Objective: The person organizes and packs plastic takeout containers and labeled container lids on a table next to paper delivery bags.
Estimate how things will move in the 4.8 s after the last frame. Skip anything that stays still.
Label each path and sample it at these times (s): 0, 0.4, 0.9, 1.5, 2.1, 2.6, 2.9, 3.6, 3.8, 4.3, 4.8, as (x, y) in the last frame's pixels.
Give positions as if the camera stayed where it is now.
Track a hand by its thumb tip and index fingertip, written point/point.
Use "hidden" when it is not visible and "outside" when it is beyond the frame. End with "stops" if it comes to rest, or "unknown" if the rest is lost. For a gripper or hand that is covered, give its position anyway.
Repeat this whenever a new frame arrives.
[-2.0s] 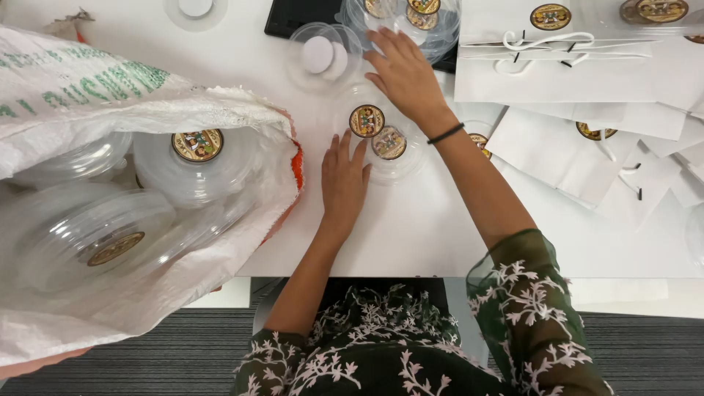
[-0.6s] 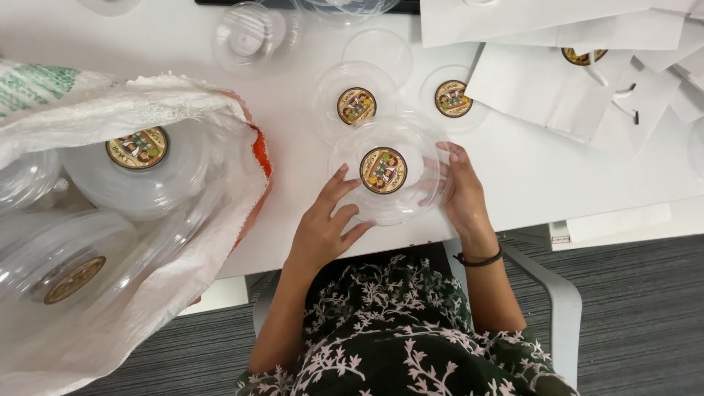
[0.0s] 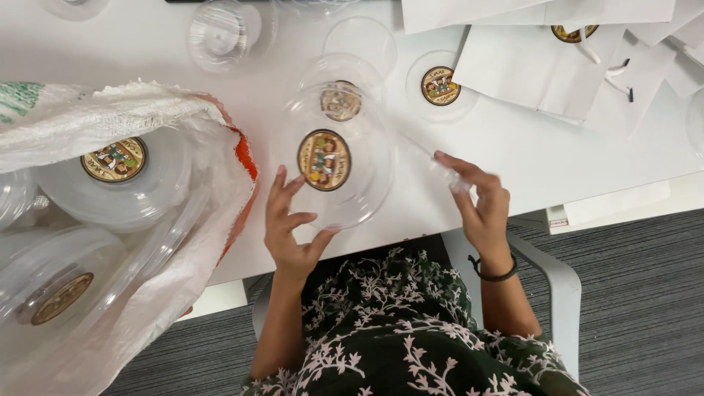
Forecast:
large clear labeled lid: (341, 100) (341, 100) (341, 100) (341, 100) (341, 100) (341, 100) (336, 118) (382, 153) (390, 156) (387, 160) (392, 170)
large clear labeled lid: (424, 154) (381, 166) (386, 159) hidden hidden hidden hidden hidden hidden hidden hidden
large clear labeled lid: (324, 160) (358, 176) (387, 171) (391, 173) (393, 187) (406, 182) (417, 175) (403, 165) (403, 167) (402, 172) hidden
left hand: (345, 224)/(317, 215) (355, 233)/(332, 226) (375, 222)/(354, 211) (351, 175)/(341, 144) (353, 174)/(349, 153) (341, 155)/(342, 133) (335, 168)/(333, 159) (359, 203)/(359, 194) (373, 215)/(361, 196) (368, 214)/(353, 201) (372, 221)/(358, 204)
right hand: (458, 175)/(461, 168) (433, 211)/(424, 207) (441, 169)/(440, 148) (429, 174)/(440, 171) (435, 171)/(435, 153) (440, 166)/(447, 142) (451, 165)/(458, 140) (443, 160)/(443, 130) (447, 159)/(442, 133) (446, 159)/(438, 137) (458, 157)/(438, 140)

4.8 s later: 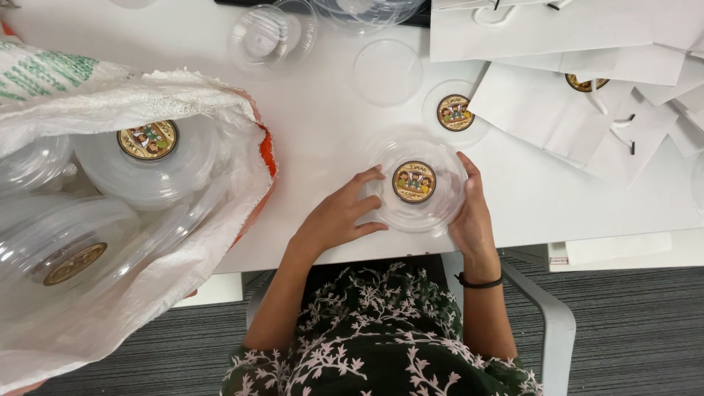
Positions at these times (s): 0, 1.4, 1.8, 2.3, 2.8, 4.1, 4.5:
large clear labeled lid: hidden outside outside outside (395, 151) (416, 183) (417, 180)
left hand: (386, 230)/(374, 211) (377, 4)/outside (399, 26)/(383, 13) (389, 33)/(396, 24) (373, 195)/(376, 191) (396, 187)/(359, 148) (375, 95)/(369, 51)
right hand: (477, 175)/(457, 157) (440, 189)/(458, 155) (443, 186)/(460, 153) (441, 187)/(459, 153) (446, 186)/(461, 150) (469, 184)/(466, 159) (439, 189)/(467, 159)

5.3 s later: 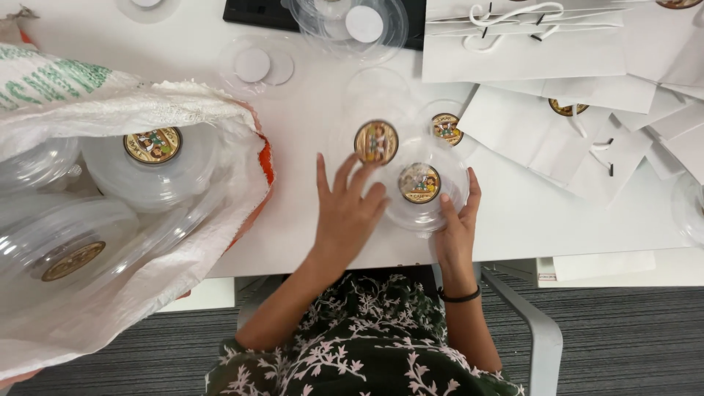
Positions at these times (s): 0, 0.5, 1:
large clear labeled lid: (419, 183) (409, 181) (391, 177)
large clear labeled lid: (376, 143) (383, 194) (364, 188)
left hand: (387, 198)/(378, 192) (378, 182)/(368, 152) (335, 169)/(329, 155)
right hand: (441, 196)/(466, 171) (435, 194)/(454, 168) (425, 186)/(439, 158)

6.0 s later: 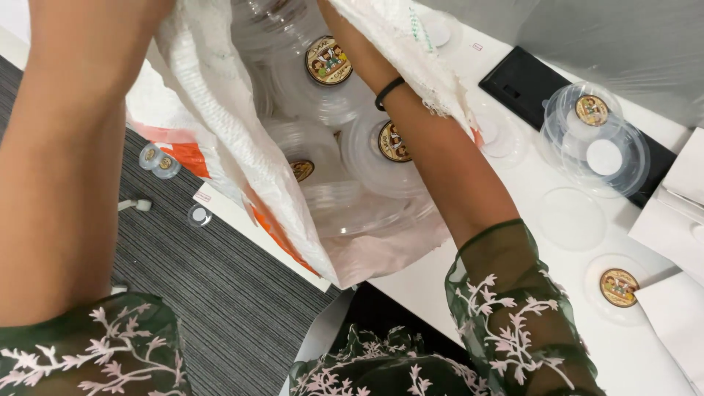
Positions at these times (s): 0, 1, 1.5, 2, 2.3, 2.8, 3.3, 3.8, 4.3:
white and orange woven sack: hidden hidden (327, 130) (315, 115) (306, 124) (292, 133) (287, 113) (295, 104) (377, 119)
right hand: (308, 24)/(318, 0) (274, 15)/(290, 13) (458, 167)/(469, 133) (458, 183)/(454, 181) (468, 176)/(462, 175) (434, 171)/(466, 139) (389, 126)/(434, 77) (419, 120)/(459, 81) (451, 165)/(503, 123)

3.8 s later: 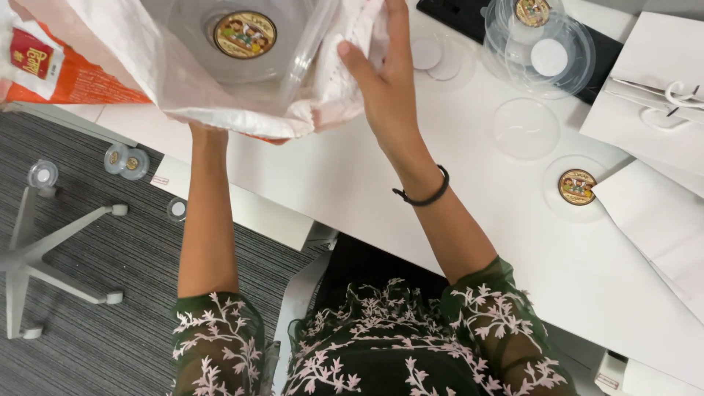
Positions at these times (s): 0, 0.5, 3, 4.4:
white and orange woven sack: (209, 55) (296, 54) hidden (299, 53)
small clear lid with white circle: hidden hidden (341, 65) (420, 165)
left hand: (241, 180)/(201, 164) (280, 129)/(242, 99) unknown
right hand: (342, 47)/outside (384, 94)/(432, 35) (340, 121)/(344, 94) (423, 123)/(430, 95)

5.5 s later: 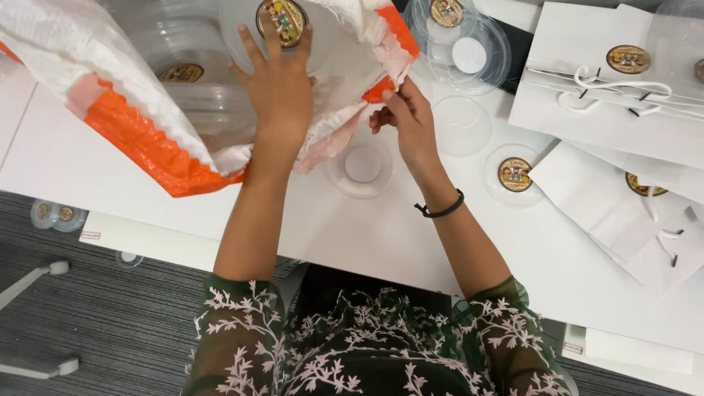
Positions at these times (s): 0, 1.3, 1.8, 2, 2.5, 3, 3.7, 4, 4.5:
white and orange woven sack: (220, 82) (243, 86) (218, 99) (219, 96) (230, 109) stops
small clear lid with white circle: (362, 165) (362, 165) (362, 165) (365, 165) (397, 188) (405, 191) stops
small clear labeled lid: hidden hidden hidden hidden hidden (428, 126) (488, 236) (493, 240) (480, 229)
plain clear lid: (460, 125) (460, 125) (460, 125) (460, 125) (460, 125) (460, 125) (460, 125) (464, 138) (486, 211)
left hand: (314, 80)/(308, 27) (250, 113)/(242, 72) (368, 168)/(362, 148) (393, 207)/(388, 170) (389, 192)/(391, 170) (363, 144)/(357, 138) (447, 164)/(463, 142) (442, 165)/(449, 159) (446, 236)/(452, 230)
right hand: (390, 90)/(378, 82) (393, 107)/(380, 104) (387, 82)/(374, 78) (392, 95)/(382, 90) (411, 146)/(407, 131) (440, 154)/(444, 148) (529, 250)/(515, 245) (529, 261)/(526, 251) (514, 244)/(512, 231)

